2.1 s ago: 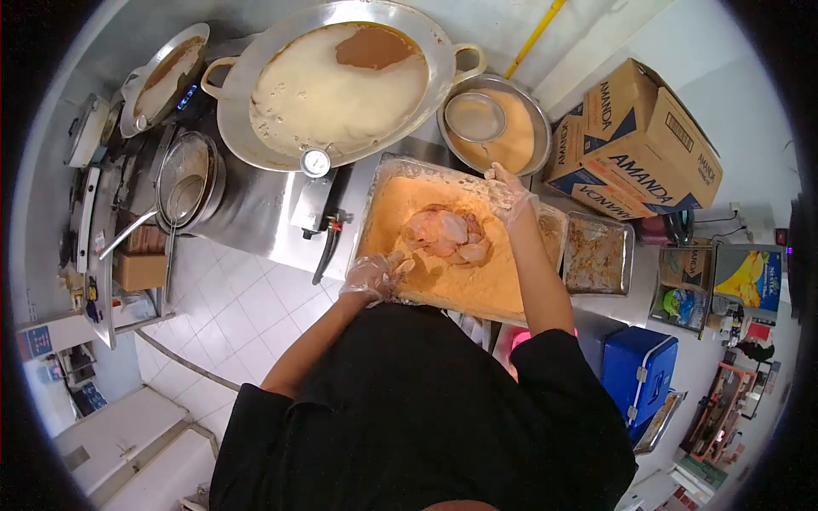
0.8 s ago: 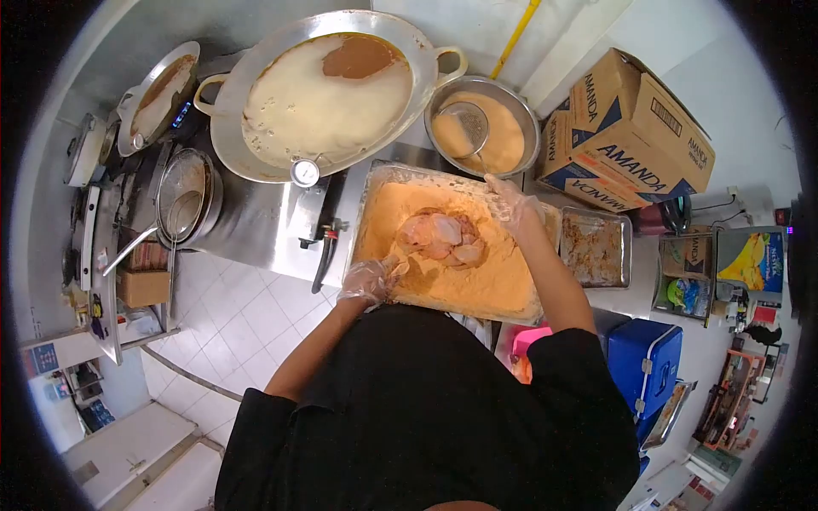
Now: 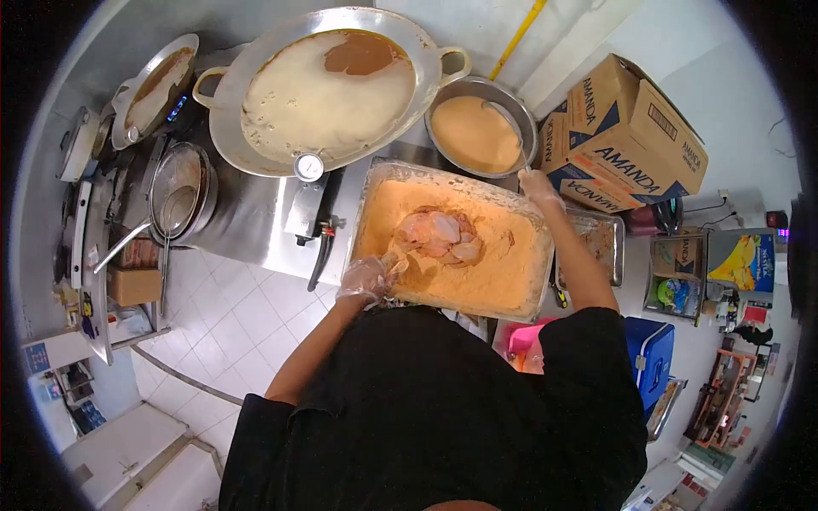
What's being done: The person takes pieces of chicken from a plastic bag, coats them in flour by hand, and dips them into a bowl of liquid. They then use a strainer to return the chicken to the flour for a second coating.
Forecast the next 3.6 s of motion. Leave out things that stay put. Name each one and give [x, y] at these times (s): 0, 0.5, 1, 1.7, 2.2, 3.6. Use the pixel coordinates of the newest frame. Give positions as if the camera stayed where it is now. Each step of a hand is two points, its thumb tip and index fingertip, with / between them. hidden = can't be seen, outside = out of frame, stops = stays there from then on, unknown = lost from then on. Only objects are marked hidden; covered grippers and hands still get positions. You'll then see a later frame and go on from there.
small metal strainer: [509, 124] [465, 138] [469, 141] [490, 173] stops
left hand: [395, 269]/[391, 256] [396, 270]/[392, 255] [396, 270]/[393, 255] [395, 276]/[395, 272] [445, 268]/[445, 272] [436, 275]/[432, 274]
right hand: [521, 169]/[527, 176] [481, 174]/[483, 189] [493, 166]/[486, 170] [463, 289]/[471, 287] [448, 271]/[445, 273] [448, 268]/[456, 265]

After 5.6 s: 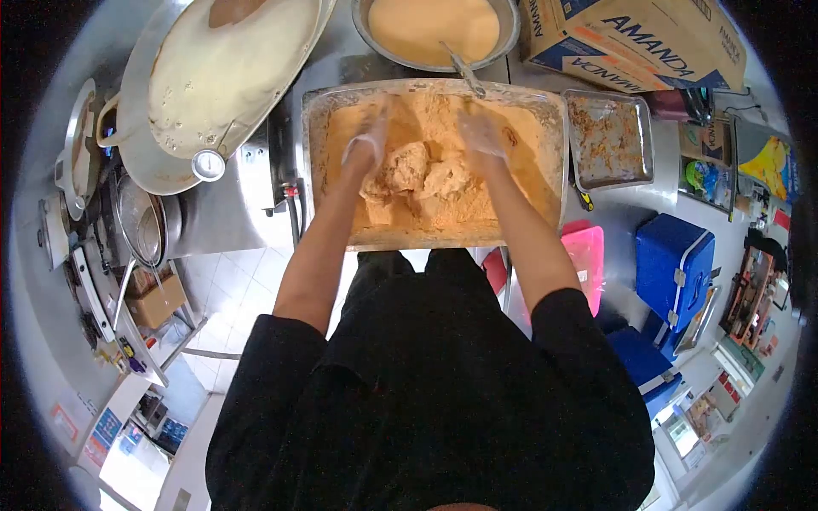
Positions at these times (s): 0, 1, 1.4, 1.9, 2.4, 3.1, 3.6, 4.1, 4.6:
pile of chicken pieces: [422, 174] [427, 161] [428, 166] [430, 156] [423, 171] [421, 177] [430, 174] [430, 160] [426, 174]
left hand: [388, 113]/[382, 107] [386, 130]/[387, 137] [379, 149]/[365, 138] [393, 141]/[386, 119] [399, 146]/[394, 130] [413, 98]/[407, 98] [395, 168]/[380, 151] [362, 123]/[379, 120] [410, 116]/[408, 123]
right hand: [455, 112]/[457, 109] [471, 140]/[462, 134] [485, 156]/[496, 153] [459, 149]/[468, 132] [449, 159]/[454, 145] [425, 116]/[451, 104] [472, 161]/[481, 159] [484, 143]/[480, 136] [446, 124]/[452, 133]

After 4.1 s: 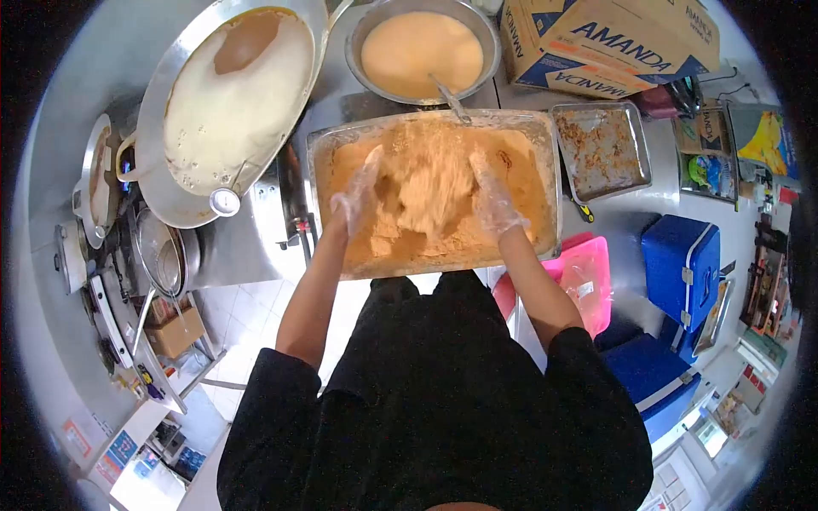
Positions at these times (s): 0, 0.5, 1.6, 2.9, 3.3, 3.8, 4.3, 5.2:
pile of chicken pieces: [428, 189] [426, 203] [432, 206] [427, 200] [433, 199] [427, 191] [426, 194] [419, 191]
left hand: [361, 159]/[378, 155] [404, 149]/[405, 156] [374, 155]/[382, 152] [405, 179]/[404, 182] [375, 199]/[371, 184] [403, 174]/[397, 165] [424, 198]/[409, 183] [390, 173]/[390, 164]
right hand: [476, 168]/[473, 161] [440, 154]/[448, 162] [479, 203]/[476, 181] [450, 173]/[448, 176] [490, 174]/[496, 170] [446, 162]/[447, 155] [440, 187]/[451, 182] [445, 171]/[440, 167]

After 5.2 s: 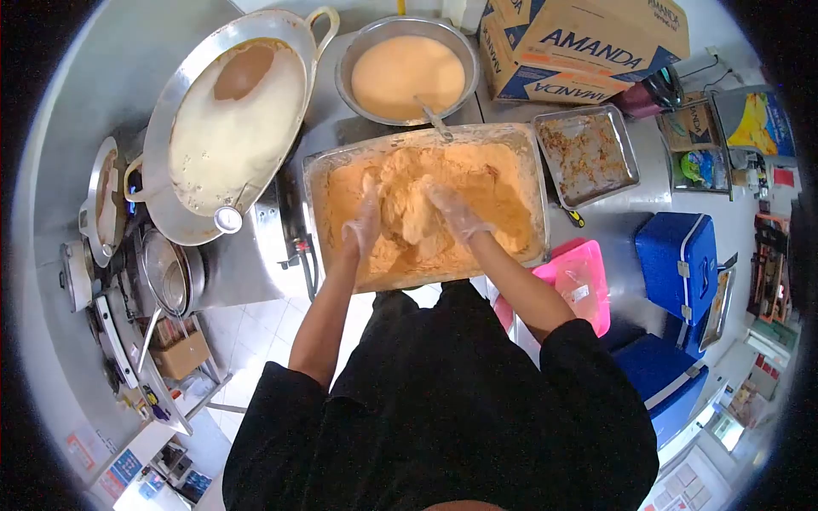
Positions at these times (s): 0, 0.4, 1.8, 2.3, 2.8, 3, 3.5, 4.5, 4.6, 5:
pile of chicken pieces: [409, 207] [407, 220] [416, 225] [411, 215] [419, 212] stops
left hand: [379, 190]/[380, 183] [386, 154]/[387, 162] [401, 213]/[395, 192] [398, 170]/[394, 160] [372, 219]/[372, 211] [383, 210]/[384, 203] [402, 205]/[394, 202] [363, 193]/[362, 182] [363, 218]/[355, 202] [390, 207]/[395, 197]
right hand: [431, 186]/[429, 184] [415, 179]/[419, 155] [430, 196]/[419, 189] [411, 170]/[414, 158] [445, 207]/[456, 201] [441, 199]/[432, 191] [436, 206]/[441, 205] [442, 187]/[439, 170] [459, 198]/[459, 177] [437, 203]/[442, 196]

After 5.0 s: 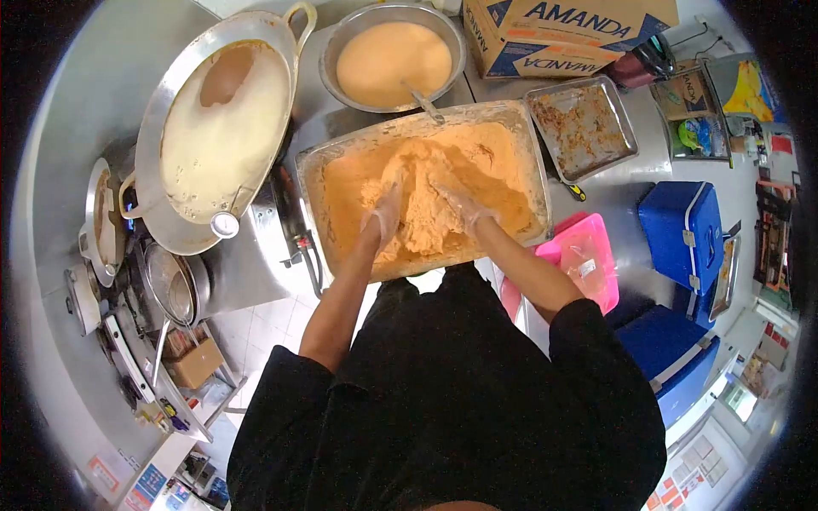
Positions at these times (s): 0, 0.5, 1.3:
left hand: [388, 194]/[394, 184] [396, 198]/[378, 191] [386, 152]/[388, 150]
right hand: [436, 186]/[440, 178] [440, 187]/[448, 186] [414, 141]/[430, 140]

